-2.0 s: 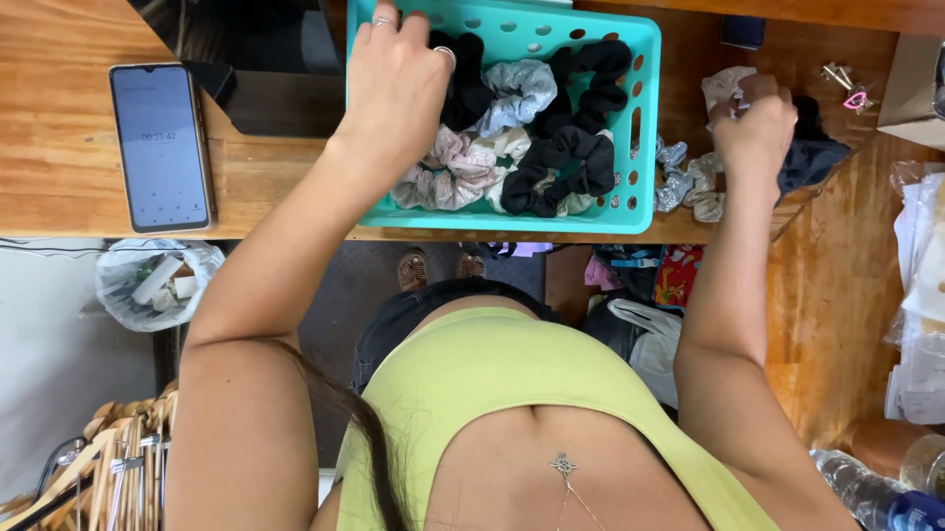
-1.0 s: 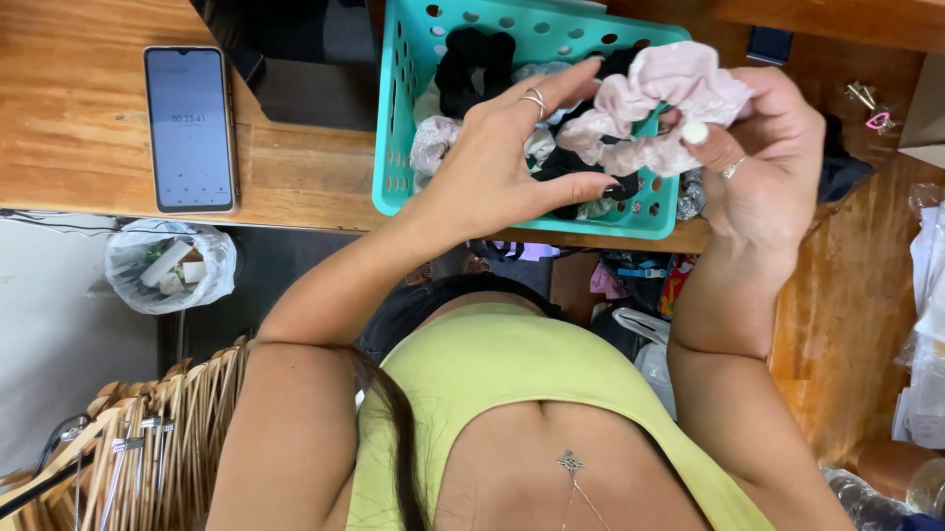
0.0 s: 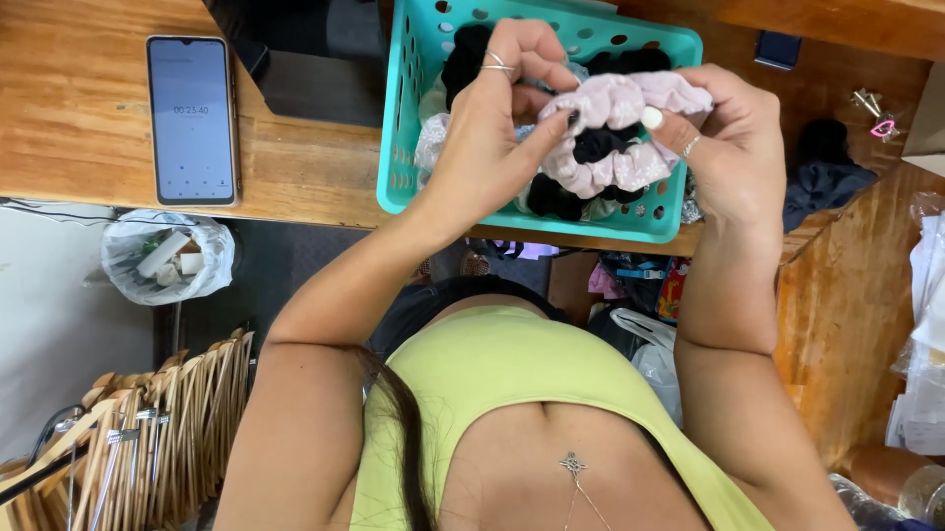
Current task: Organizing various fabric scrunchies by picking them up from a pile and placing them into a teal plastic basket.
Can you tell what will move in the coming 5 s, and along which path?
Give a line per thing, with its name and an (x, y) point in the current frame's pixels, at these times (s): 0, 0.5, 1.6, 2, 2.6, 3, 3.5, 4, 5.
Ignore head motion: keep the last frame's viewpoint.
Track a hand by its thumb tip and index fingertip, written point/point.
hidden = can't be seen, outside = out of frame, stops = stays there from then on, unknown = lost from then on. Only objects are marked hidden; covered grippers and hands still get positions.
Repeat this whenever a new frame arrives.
pale pink scrunchie: (620, 127) (568, 103) (594, 88) stops
grey patterned scrunchie: (691, 204) hidden (707, 165) (765, 96) (613, 131) (598, 134) (569, 173) (551, 169) (551, 169)
beige satin scrunchie: (773, 188) (773, 188) (773, 188) (773, 188) (773, 188) (773, 188) (773, 188) (738, 190) (639, 130)
left hand: (566, 115)/(559, 63) (560, 154)/(578, 75) (541, 149)/(547, 132) (574, 165)/(580, 95) (585, 123)/(587, 112) (541, 111)/(545, 78) (536, 154)/(527, 142) (557, 176)/(545, 90) (597, 140)/(599, 70)
right hand: (645, 117)/(657, 86) (610, 85)/(583, 48) (651, 206)/(660, 195) (771, 111)/(816, 71) (608, 153)/(650, 77) (653, 142)/(686, 86) (587, 167)/(603, 128) (741, 147)/(791, 145) (691, 155)/(720, 106)

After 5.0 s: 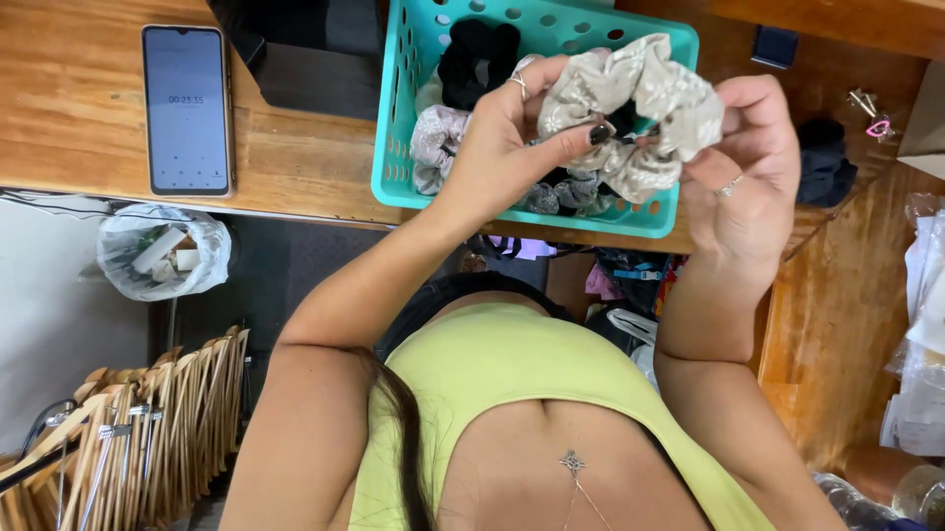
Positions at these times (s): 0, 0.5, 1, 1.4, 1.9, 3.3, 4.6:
beige satin scrunchie: (632, 115) (607, 152) (530, 143) (469, 150) (474, 156) (423, 134) (423, 134)
dark navy scrunchie: (827, 180) (827, 180) (827, 180) (827, 180) (770, 186) (612, 139) (601, 147)
left hand: (593, 134)/(595, 64) (584, 151)/(602, 70) (511, 130)/(536, 64) (448, 126)/(461, 98) (432, 118)/(438, 132) (593, 159)/(592, 134) (575, 142)/(553, 81)
right hand: (687, 150)/(716, 101) (633, 139)/(677, 74) (586, 142)/(614, 56) (712, 98)/(759, 48) (781, 181)/(816, 169) (693, 121)/(655, 111) (665, 148)/(699, 109)

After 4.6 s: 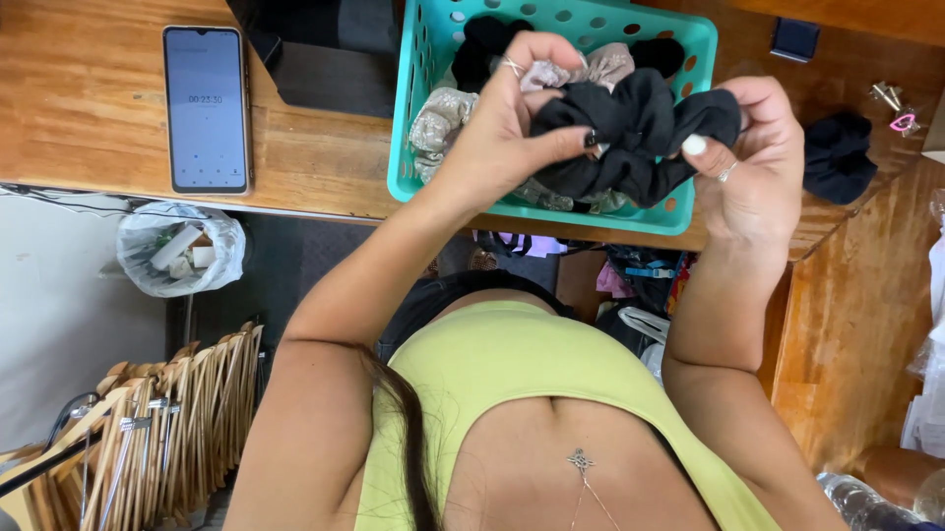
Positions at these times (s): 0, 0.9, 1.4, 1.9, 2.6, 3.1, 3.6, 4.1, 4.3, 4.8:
dark navy scrunchie: (628, 139) (618, 166) (618, 166) (618, 166) (618, 166) (618, 166) (618, 166) (618, 166) (591, 165) (620, 132)
black scrunchie: (837, 156) (837, 156) (846, 139) (812, 113) (635, 88) (630, 78) (619, 69) (629, 61) stops
left hand: (596, 135)/(573, 74) (591, 195)/(579, 140) (578, 160)/(557, 93) (608, 155)/(594, 50) (570, 55)/(578, 78) (582, 61)/(590, 26) (527, 111)/(539, 51) (537, 133)/(542, 86) (539, 126)/(549, 90) (580, 179)/(583, 99)
right hand: (685, 142)/(720, 102) (763, 114)/(779, 102) (802, 172)/(839, 135) (807, 140)/(841, 90) (676, 110)/(692, 85) (664, 82)/(687, 51) (653, 70)/(669, 42) (603, 145)/(605, 110) (605, 169)/(600, 122) (636, 148)/(664, 134)

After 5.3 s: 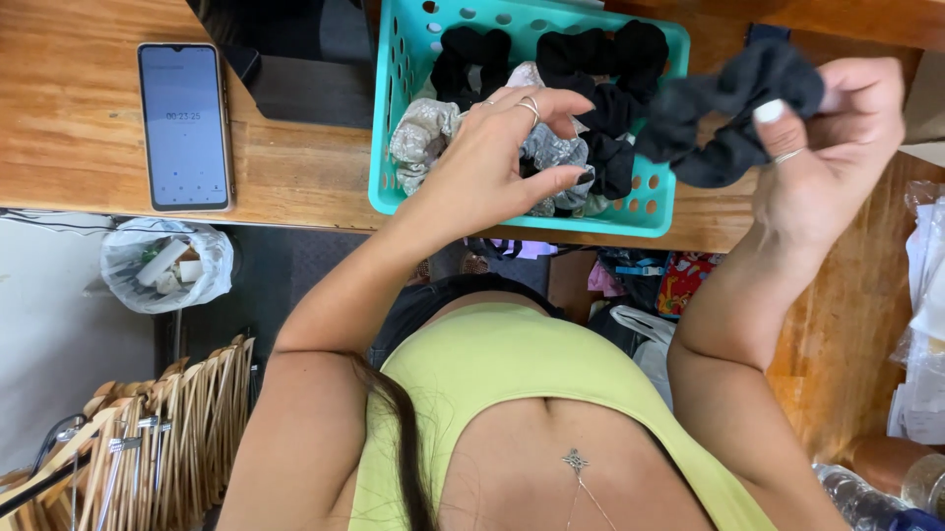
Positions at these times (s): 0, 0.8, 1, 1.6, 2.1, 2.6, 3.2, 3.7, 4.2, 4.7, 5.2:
grey patterned scrunchie: (555, 162) (555, 162) (555, 162) (590, 173) (576, 155) (609, 153) (771, 172) (690, 190) stops
beige satin scrunchie: (424, 140) (424, 140) (424, 140) (424, 140) (424, 140) (424, 140) (424, 140) (480, 154) (501, 134) (574, 114) (582, 120)
dark navy scrunchie: (729, 115) (713, 108) (710, 111) (714, 93) stops
left hand: (579, 173)/(586, 107) (532, 173)/(512, 112) (523, 171)/(506, 136) (557, 167)/(565, 146) (534, 126)/(535, 124) (539, 136)/(544, 129) (482, 178)/(487, 71) (411, 134)/(440, 124) (474, 108)/(470, 105) (536, 107)/(532, 92) (529, 111)/(520, 81)
right hand: (763, 102)/(818, 90) (728, 92)/(739, 90) (726, 95)/(747, 89) (661, 191)/(662, 119) (635, 158)/(643, 148) (690, 132)/(724, 108) (836, 116)/(864, 112) (690, 150)/(698, 133) (704, 128)/(739, 74) (619, 120)/(636, 101) (643, 113)/(671, 111)

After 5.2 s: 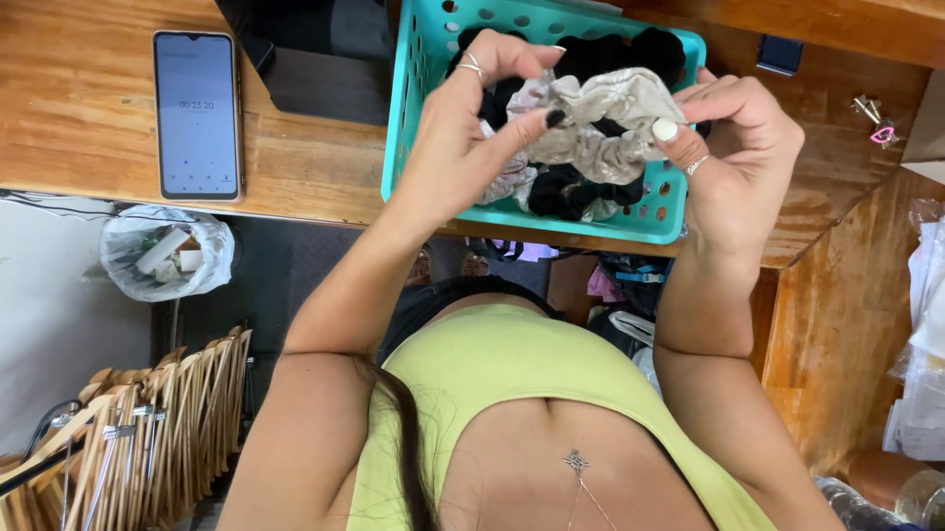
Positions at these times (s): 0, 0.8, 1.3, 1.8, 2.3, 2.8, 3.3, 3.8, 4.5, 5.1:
beige satin scrunchie: (608, 124) (664, 118) (822, 124) (772, 119) stops
pale pink patterned scrunchie: (505, 177) (505, 177) (505, 177) (505, 161) (575, 143) (576, 156) (575, 132) (645, 155) (728, 177) (733, 174)
left hand: (543, 114)/(535, 84) (547, 152)/(550, 67) (488, 167)/(494, 107) (463, 135)/(471, 154) (524, 127)/(541, 117) (562, 177)/(557, 101) (509, 121)/(493, 112) (560, 194)/(567, 143) (527, 171)/(493, 151) (542, 170)/(524, 135)
right hand: (656, 120)/(683, 120) (720, 130)/(746, 110) (866, 121)/(886, 122) (790, 129)/(836, 122) (667, 167)/(703, 89) (609, 153)/(661, 106) (632, 136)/(686, 111) (687, 143)/(742, 128) (775, 186)/(774, 168) (654, 114)/(660, 103)

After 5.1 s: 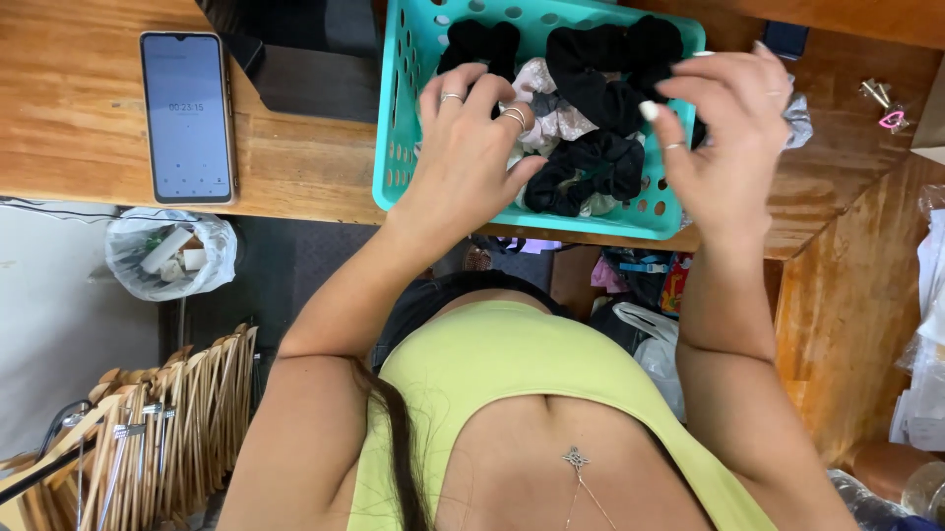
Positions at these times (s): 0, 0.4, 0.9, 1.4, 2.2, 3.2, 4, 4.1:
pale pink scrunchie: (546, 108) (546, 108) (546, 108) (546, 108) hidden (546, 120) (562, 126) (557, 119)
black scrunchie: (610, 68) (601, 65) (627, 103) (605, 101) (667, 130) (825, 138) (821, 151) (821, 151)
left hand: (539, 161)/(520, 126) (549, 173)/(536, 41) (566, 142)/(570, 90) (505, 89)/(504, 107) (562, 158)/(572, 51) (527, 138)/(523, 120) (509, 120)/(506, 114) (501, 112)/(503, 99)
right hand: (653, 102)/(659, 90) (634, 96)/(608, 78) (696, 84)/(652, 80) (722, 96)/(681, 83) (754, 105)/(731, 87) (856, 133)/(900, 130) (612, 135)/(646, 108) (619, 123)/(654, 105)

